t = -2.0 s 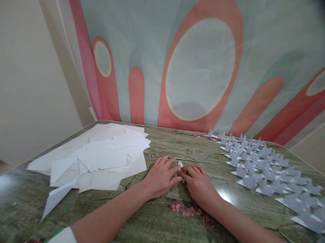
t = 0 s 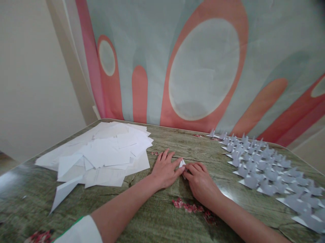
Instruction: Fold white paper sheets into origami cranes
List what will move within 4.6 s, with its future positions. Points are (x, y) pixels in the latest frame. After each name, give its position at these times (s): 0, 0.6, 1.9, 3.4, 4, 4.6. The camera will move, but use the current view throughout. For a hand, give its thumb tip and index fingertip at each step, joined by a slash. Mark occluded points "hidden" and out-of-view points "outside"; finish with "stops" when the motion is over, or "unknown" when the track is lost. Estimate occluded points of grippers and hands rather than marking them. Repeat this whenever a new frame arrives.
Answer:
left hand: (184, 168)/(182, 158) (184, 179)/(185, 172) (181, 168)/(181, 169) (183, 183)/(187, 170) (185, 189)/(186, 169) (185, 188)/(186, 169)
right hand: (188, 178)/(182, 175) (192, 176)/(181, 173) (187, 168)/(186, 170) (186, 166)/(186, 170) (188, 168)/(188, 169) (190, 176)/(184, 168)

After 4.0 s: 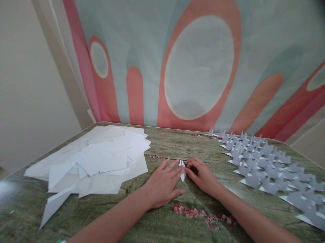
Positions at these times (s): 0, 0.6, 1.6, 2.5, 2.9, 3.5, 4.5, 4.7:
left hand: (185, 193)/(185, 172) (185, 192)/(185, 172) (183, 183)/(184, 174) (178, 177)/(185, 170) (177, 173)/(182, 165) (179, 175)/(180, 172) (179, 176)/(183, 166) (180, 177)/(183, 164)
right hand: (187, 170)/(187, 171) (190, 179)/(183, 170) (189, 178)/(183, 172) (191, 169)/(184, 166) (189, 170)/(183, 168) (187, 176)/(180, 174) (184, 176)/(185, 173) (185, 177)/(184, 174)

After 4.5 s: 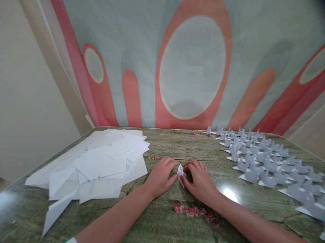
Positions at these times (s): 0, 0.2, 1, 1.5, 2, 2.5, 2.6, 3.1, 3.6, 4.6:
left hand: (178, 176)/(182, 166) (179, 177)/(182, 164) (180, 168)/(180, 174) (182, 172)/(181, 172) (182, 171)/(180, 163) (181, 175)/(183, 175) (181, 175)/(183, 175) (180, 178)/(181, 180) (182, 181)/(182, 182) (180, 175)/(181, 174)
right hand: (183, 176)/(185, 173) (184, 176)/(184, 174) (184, 172)/(185, 169) (183, 176)/(186, 182) (188, 172)/(189, 175) (190, 177)/(186, 178) (190, 177)/(186, 178) (187, 178)/(186, 182) (187, 179)/(184, 181) (185, 174)/(187, 178)

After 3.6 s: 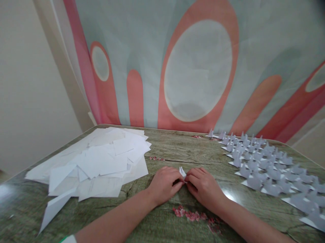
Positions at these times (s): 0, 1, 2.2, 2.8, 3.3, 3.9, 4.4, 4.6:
left hand: (184, 184)/(183, 185) (182, 178)/(182, 176) (182, 178)/(183, 177) (183, 178)/(184, 177) (183, 179)/(184, 174) (181, 179)/(181, 168) (182, 179)/(180, 172) (181, 179)/(180, 176)
right hand: (189, 182)/(186, 184) (187, 177)/(188, 181) (186, 177)/(187, 180) (186, 177)/(188, 178) (186, 178)/(188, 177) (186, 177)/(188, 174) stops

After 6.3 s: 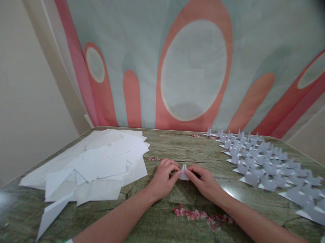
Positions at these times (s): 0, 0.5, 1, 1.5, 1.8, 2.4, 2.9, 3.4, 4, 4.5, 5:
partly folded white paper crane: (184, 173) (184, 175) (183, 176) (182, 178) (183, 179) (183, 181) (182, 181) (182, 181) (182, 180) stops
left hand: (180, 173)/(181, 175) (179, 175)/(180, 176) (180, 175)/(180, 176) (181, 176)/(180, 177) (183, 177)/(182, 177) (183, 179)/(184, 179) (184, 179)/(184, 180) (183, 178)/(183, 180) stops
right hand: (186, 171)/(187, 178) (188, 170)/(184, 171) (188, 172)/(181, 168) (187, 176)/(180, 171) (187, 177)/(182, 174) (188, 178)/(184, 177) stops

